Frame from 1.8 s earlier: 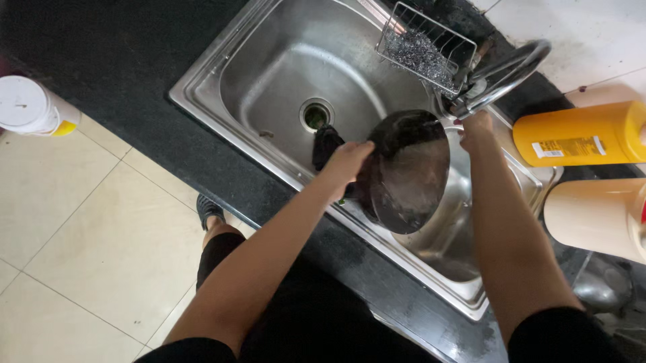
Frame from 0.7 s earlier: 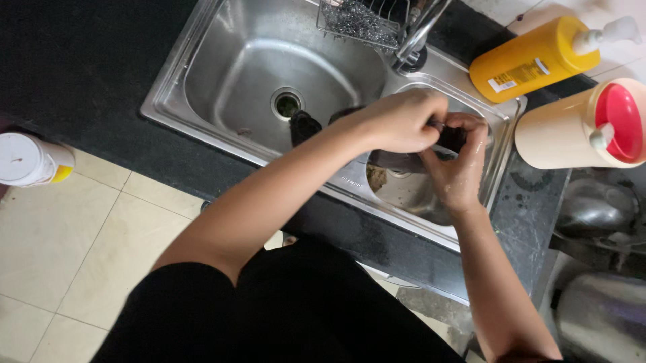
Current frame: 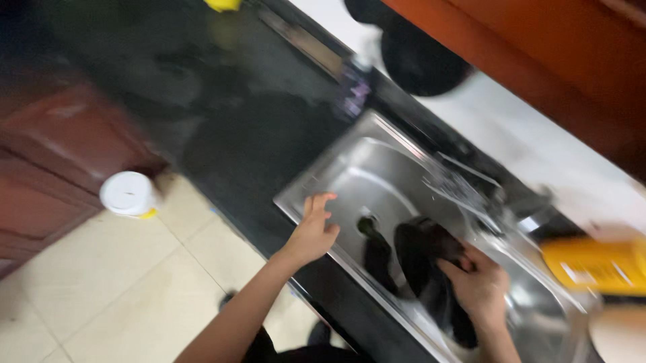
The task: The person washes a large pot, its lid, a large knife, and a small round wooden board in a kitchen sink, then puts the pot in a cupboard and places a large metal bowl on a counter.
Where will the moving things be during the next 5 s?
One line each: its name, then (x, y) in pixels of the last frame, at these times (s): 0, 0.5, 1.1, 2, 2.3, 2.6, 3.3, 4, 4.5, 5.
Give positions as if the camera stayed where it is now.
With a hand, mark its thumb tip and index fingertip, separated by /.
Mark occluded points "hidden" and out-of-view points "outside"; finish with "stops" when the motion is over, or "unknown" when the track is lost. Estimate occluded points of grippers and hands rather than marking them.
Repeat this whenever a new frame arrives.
small round dark wooden board: (432, 270) (260, 151) outside hidden hidden hidden hidden hidden hidden hidden
wide cleaver with wooden handle: hidden hidden outside outside outside outside outside (102, 16) (92, 8) (3, 39)
left hand: (333, 227)/(333, 196) (144, 189)/(144, 165) (53, 23)/(65, 7) outside outside outside outside outside outside outside
right hand: (441, 265)/(458, 243) (272, 135)/(282, 134) outside outside outside outside outside outside outside outside

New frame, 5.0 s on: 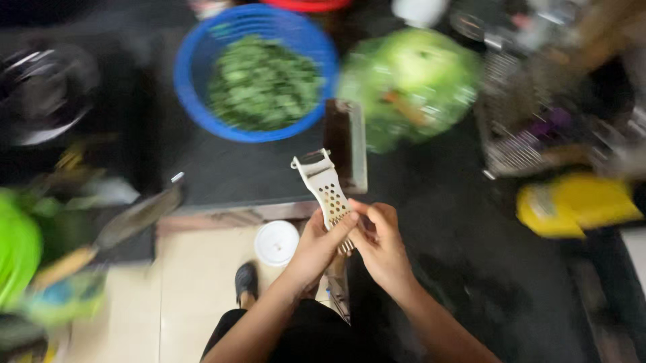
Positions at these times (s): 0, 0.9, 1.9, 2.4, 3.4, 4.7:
wide cleaver with wooden handle: (345, 156) outside outside outside outside outside
white plastic peeler-grater: (327, 194) outside outside outside outside outside
pointed knife with wooden handle: (119, 229) (105, 205) outside outside outside outside
left hand: (350, 214)/(346, 208) outside outside outside outside outside
right hand: (350, 224)/(354, 201) (35, 257)/(46, 287) outside outside outside outside

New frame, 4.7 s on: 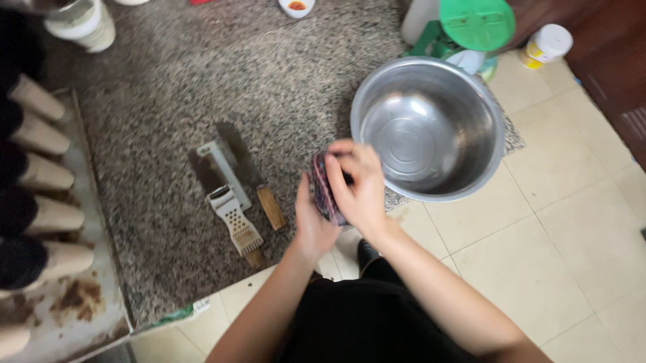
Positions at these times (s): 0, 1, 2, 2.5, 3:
purple patterned cloth: (327, 188) (316, 186) (318, 201) hidden hidden
large stainless steel bowl: (427, 128) (427, 128) (430, 170) (548, 202) outside
left hand: (305, 177)/(338, 167) (273, 158)/(300, 153) (367, 179)/(345, 172) (480, 187)/(468, 172) (626, 171)/(606, 165)
right hand: (331, 162)/(330, 165) (305, 143)/(280, 137) (428, 230)/(424, 226) (512, 266)/(502, 264) (643, 276)/(630, 274)

